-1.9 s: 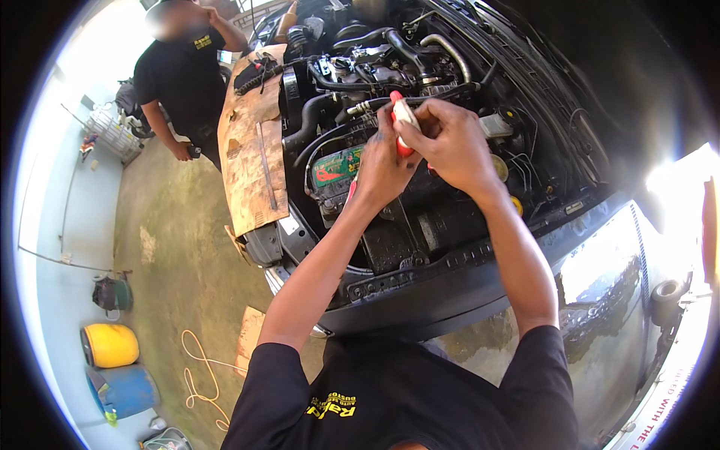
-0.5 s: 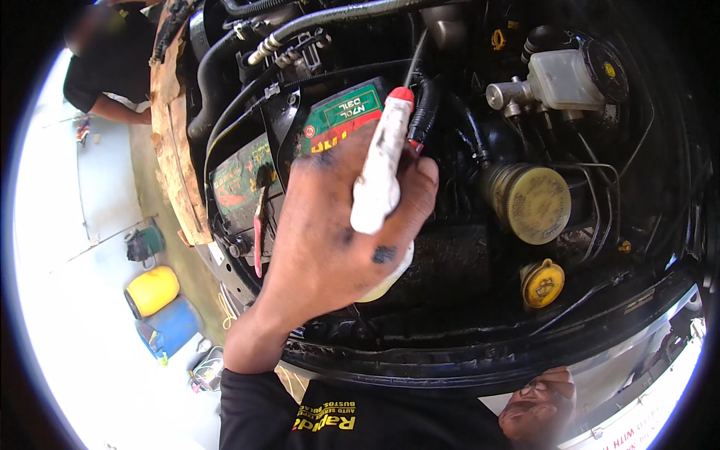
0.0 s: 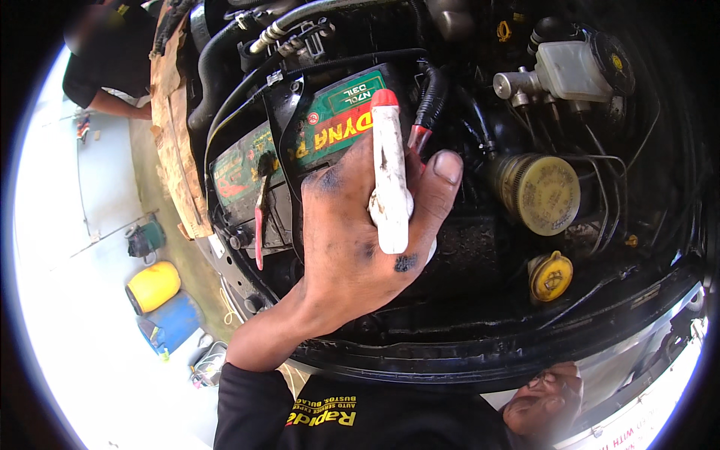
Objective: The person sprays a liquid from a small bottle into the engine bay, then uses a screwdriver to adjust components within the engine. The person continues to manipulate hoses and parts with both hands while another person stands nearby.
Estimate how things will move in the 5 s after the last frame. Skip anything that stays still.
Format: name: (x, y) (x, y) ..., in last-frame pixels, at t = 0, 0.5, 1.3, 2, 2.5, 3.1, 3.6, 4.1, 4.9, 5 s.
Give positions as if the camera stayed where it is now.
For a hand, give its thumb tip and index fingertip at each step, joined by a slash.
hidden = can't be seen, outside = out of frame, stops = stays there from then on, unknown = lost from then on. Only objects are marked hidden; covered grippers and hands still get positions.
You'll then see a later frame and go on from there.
white spray bottle with red nozzle and yellow liquid: (391, 205) (410, 205) (419, 211) (439, 209) (430, 203) (443, 204) (419, 213) (406, 236) (379, 408) (374, 407)
left hand: (454, 172)/(421, 160) (484, 173)/(431, 155) (500, 197)/(445, 169) (515, 198)/(461, 191) (504, 184)/(450, 183) (512, 187)/(459, 191) (493, 183)/(447, 172) (469, 204)/(430, 196) outside/(293, 401) outside/(272, 386)
right hand: (544, 397)/(543, 383) (534, 384)/(536, 383) (539, 398)/(543, 394) (541, 404)/(547, 396) (544, 410)/(547, 394) (533, 400)/(547, 396) (543, 398)/(548, 383) (561, 388)/(554, 365) (345, 360)/(340, 383) (331, 359)/(326, 373)

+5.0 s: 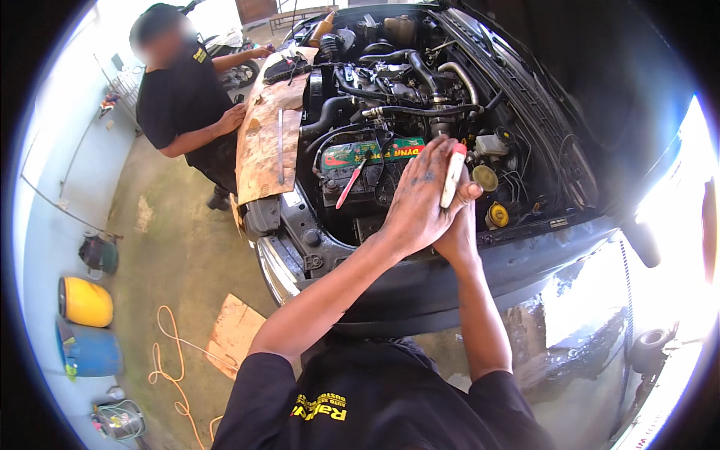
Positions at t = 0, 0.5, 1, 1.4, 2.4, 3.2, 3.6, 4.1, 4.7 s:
white spray bottle with red nozzle and yellow liquid: (451, 187) (412, 203) (392, 206) (362, 204) (299, 190) (265, 182) (251, 159) (251, 138) (257, 143)
left hand: (473, 194)/(436, 140) (246, 222)/(251, 211) (206, 312)/(209, 313) (209, 278)/(214, 277) (195, 218)/(200, 219) (211, 154)/(216, 157) (247, 128)/(253, 130) (287, 109)/(292, 110) (286, 119)/(291, 116)
right hand: (418, 199)/(438, 161) (409, 147)/(412, 155) (393, 147)/(400, 156) (367, 145)/(368, 156) (319, 141)/(326, 145) (291, 146)/(305, 150) (278, 130)/(285, 137) (279, 115)/(283, 124) (285, 124)/(289, 131)

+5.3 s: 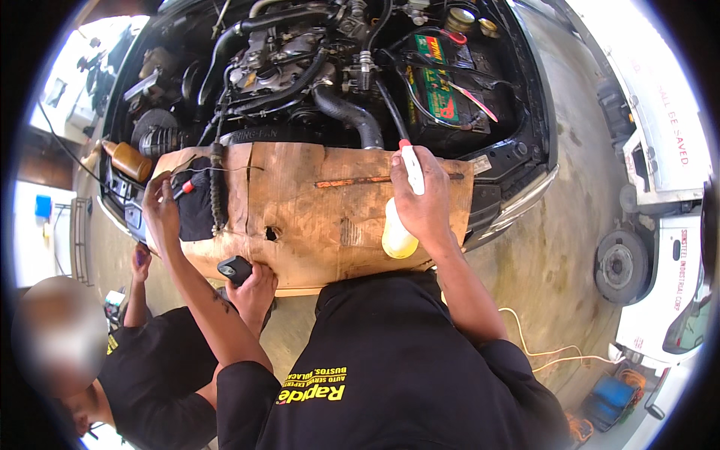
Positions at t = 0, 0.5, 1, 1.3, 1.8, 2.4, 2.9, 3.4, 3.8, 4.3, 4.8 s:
white spray bottle with red nozzle and yellow liquid: (402, 216) (373, 216) (331, 199) (329, 192) (328, 188) (321, 161) (326, 159) (331, 160) stops
pink and white toothbrush: (474, 100) (474, 100) (465, 91) (403, 68) (342, 84) (342, 87) (345, 76) (344, 78) (347, 69) (343, 73) (341, 72)
left hand: (169, 181)/(170, 172) (392, 197)/(375, 156) (349, 148)/(336, 154) (344, 142)/(333, 151) (341, 139)/(333, 149) (328, 104)/(326, 118) (331, 104)/(330, 118) (337, 105)/(332, 118) stops
right hand: (394, 157)/(401, 160) (427, 135)/(428, 124) (479, 97)/(483, 97) (428, 81)/(427, 72) (355, 94)/(356, 90) (355, 93)/(356, 92) (361, 89)/(360, 87) (361, 92)/(360, 89) (355, 82)/(359, 80) (353, 86)/(357, 85) (353, 87)/(358, 88)

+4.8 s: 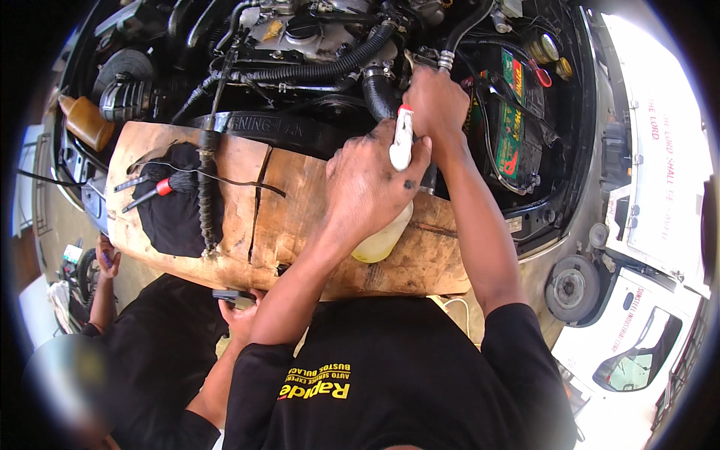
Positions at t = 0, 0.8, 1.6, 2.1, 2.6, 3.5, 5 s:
white spray bottle with red nozzle and yellow liquid: (394, 216) (365, 248) (352, 247) (352, 240) (352, 246) (366, 258) (403, 264)
pink and white toothbrush: (412, 65) (521, 136) (515, 125) (526, 152) stops
left hand: (426, 145)/(399, 146) (379, 176)/(359, 185) (375, 166)/(347, 177) (370, 160)/(335, 169) (372, 170)/(337, 180) (380, 186)/(350, 197) (429, 235)/(405, 225)
right hand: (418, 89)/(421, 90) (524, 159)/(530, 138) (501, 152)/(513, 138) (516, 182)/(534, 168) (512, 224)/(529, 212) (505, 253)/(519, 239) (384, 293)/(412, 236)

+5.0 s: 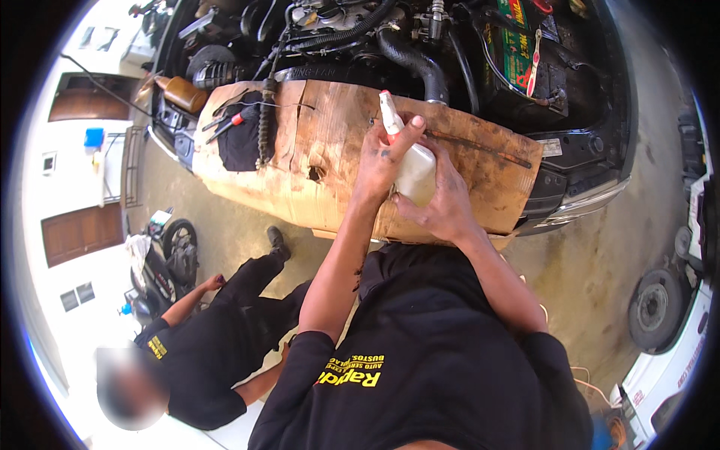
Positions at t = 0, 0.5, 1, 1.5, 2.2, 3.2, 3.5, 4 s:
white spray bottle with red nozzle and yellow liquid: (412, 163) (416, 160) (411, 156) (408, 135) (408, 134) (405, 191) (407, 201) (399, 195)
left hand: (421, 121)/(412, 128) (426, 121)/(420, 132) (422, 129)/(418, 130) (413, 121)/(424, 96) (391, 171)/(400, 114) (266, 141)/(265, 128) (277, 140)/(275, 126) (274, 138)/(275, 126)
right hand: (397, 197)/(421, 138) (401, 188)/(430, 146) (390, 186)/(424, 138) (390, 157)/(434, 112) (403, 107)/(413, 104) (395, 126)/(417, 119) (392, 138)/(412, 130) (390, 129)/(411, 124)

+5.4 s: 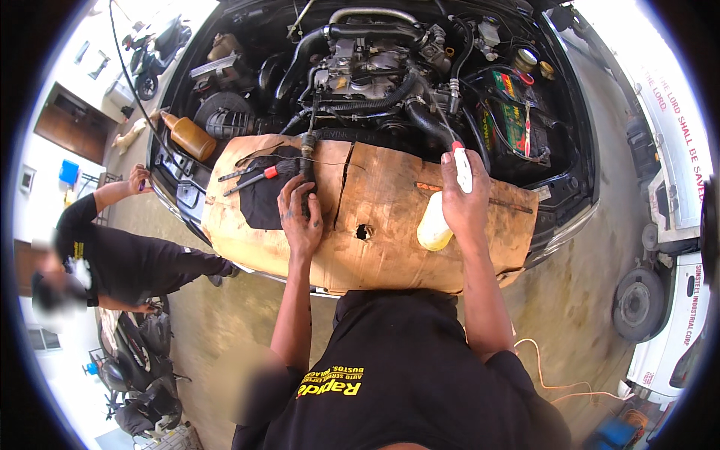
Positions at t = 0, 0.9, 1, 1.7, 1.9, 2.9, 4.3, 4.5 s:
white spray bottle with red nozzle and yellow liquid: (439, 208) (442, 210) (442, 210) (438, 211) (436, 213) (419, 214) (424, 218) (426, 219)
right hand: (447, 152)/(450, 161) (454, 155)/(456, 165) (457, 153)/(457, 164) (443, 159)/(448, 167) (439, 164)/(445, 169) (394, 177)/(405, 177) (400, 184)/(411, 183) (399, 188)/(410, 187)

